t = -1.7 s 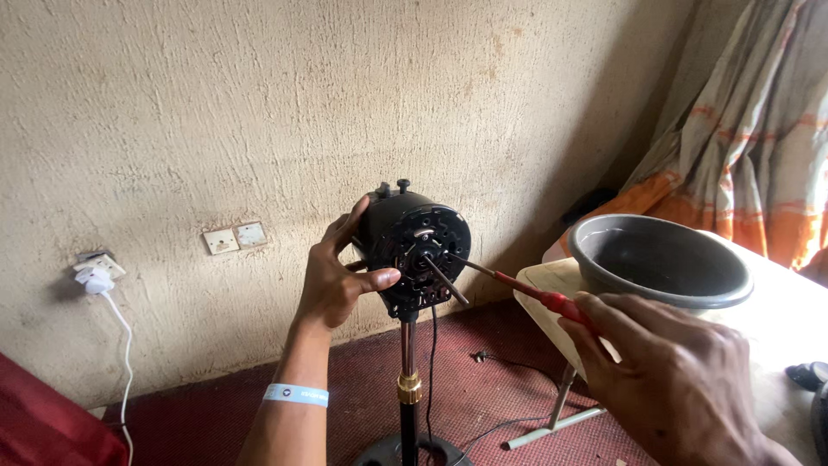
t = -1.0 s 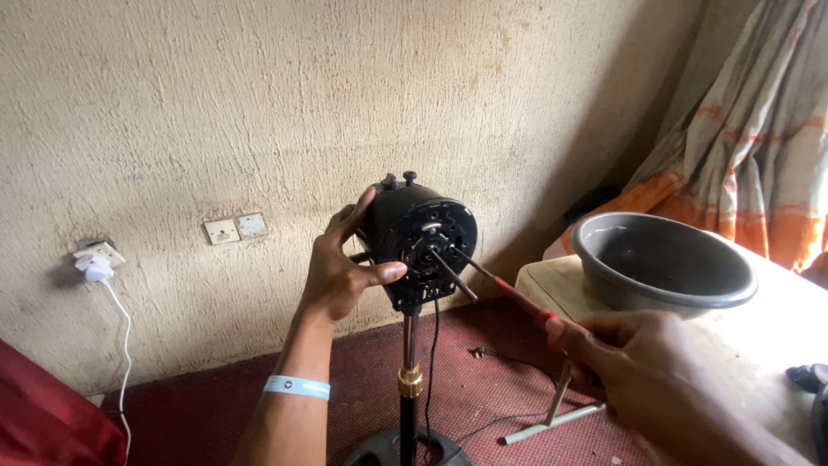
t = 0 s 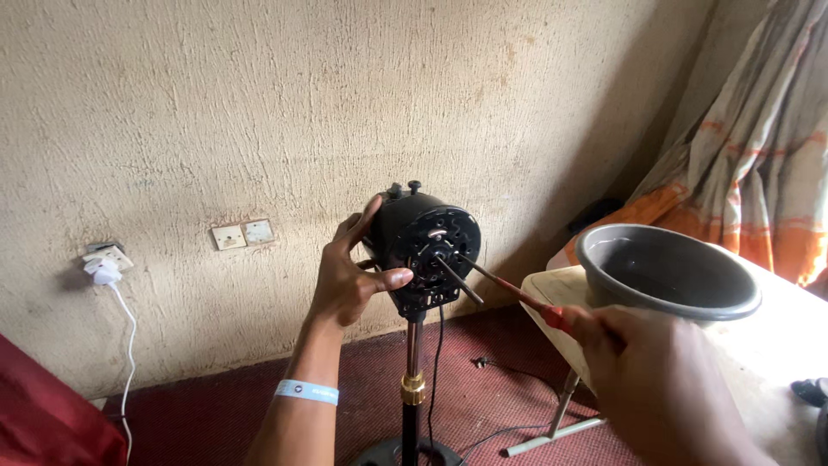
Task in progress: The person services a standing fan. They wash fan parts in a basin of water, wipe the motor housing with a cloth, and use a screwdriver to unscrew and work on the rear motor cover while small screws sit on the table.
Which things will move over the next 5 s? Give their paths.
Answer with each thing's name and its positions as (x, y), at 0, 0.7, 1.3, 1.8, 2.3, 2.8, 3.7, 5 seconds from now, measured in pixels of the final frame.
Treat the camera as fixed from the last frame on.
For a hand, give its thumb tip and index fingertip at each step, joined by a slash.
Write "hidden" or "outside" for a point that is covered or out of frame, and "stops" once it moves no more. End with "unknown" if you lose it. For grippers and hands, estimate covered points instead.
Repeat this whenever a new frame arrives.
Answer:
red-handled screwdriver: (538, 306) (546, 298) (541, 295) (539, 300) (533, 305) (525, 307) (602, 308) (637, 370)
left hand: (411, 279)/(380, 200) (411, 280)/(379, 201) (410, 279)/(378, 198) (407, 280)/(376, 201) (408, 280)/(376, 200) (405, 278)/(376, 201) (399, 279)/(373, 200) (373, 287)/(368, 220)
right hand: (577, 325)/(589, 341) (573, 331)/(595, 307) (569, 326)/(578, 311) (571, 323)/(584, 315) (560, 332)/(575, 328) (545, 346)/(546, 314) (647, 335)/(630, 341) (688, 395)/(680, 403)

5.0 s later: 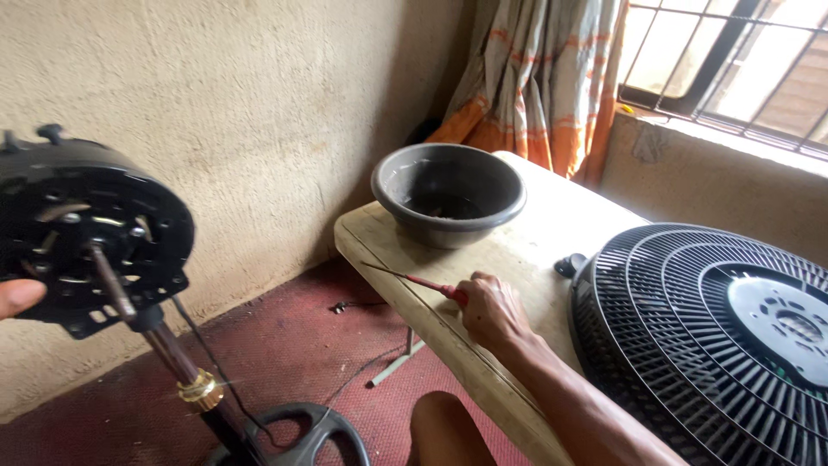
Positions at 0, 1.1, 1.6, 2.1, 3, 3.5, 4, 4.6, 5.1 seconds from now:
red-handled screwdriver: (427, 283) (5, 195) outside (279, 183) (246, 201) (230, 194) (238, 185) (243, 185) (254, 181)
left hand: (71, 288)/(39, 196) (74, 277)/outside (58, 276)/outside (56, 274)/outside (54, 275)/outside (67, 275)/outside (75, 271)/outside (67, 274)/outside (97, 274)/outside
right hand: (464, 293)/(461, 301) (90, 254)/(85, 241) (79, 236)/(50, 221) (212, 266)/(196, 256) (148, 263)/(165, 254) (147, 261)/(164, 251) (145, 257)/(166, 250) (147, 257)/(197, 240) (142, 259)/(213, 221)

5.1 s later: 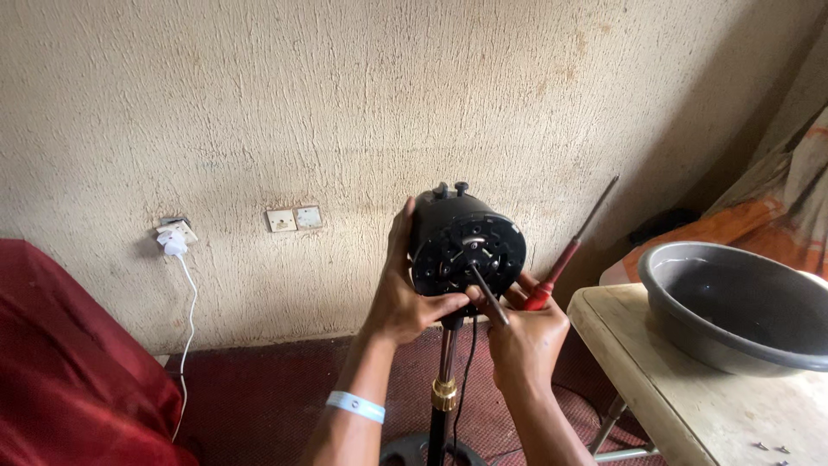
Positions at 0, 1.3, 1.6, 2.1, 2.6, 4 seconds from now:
red-handled screwdriver: (567, 254) (561, 304) (557, 384) (530, 381) stops
right hand: (474, 290)/(514, 273) (550, 351)/(547, 338) (595, 465)/(593, 425) (557, 447)/(558, 401) (550, 450)/(549, 389) (557, 443)/(553, 389)

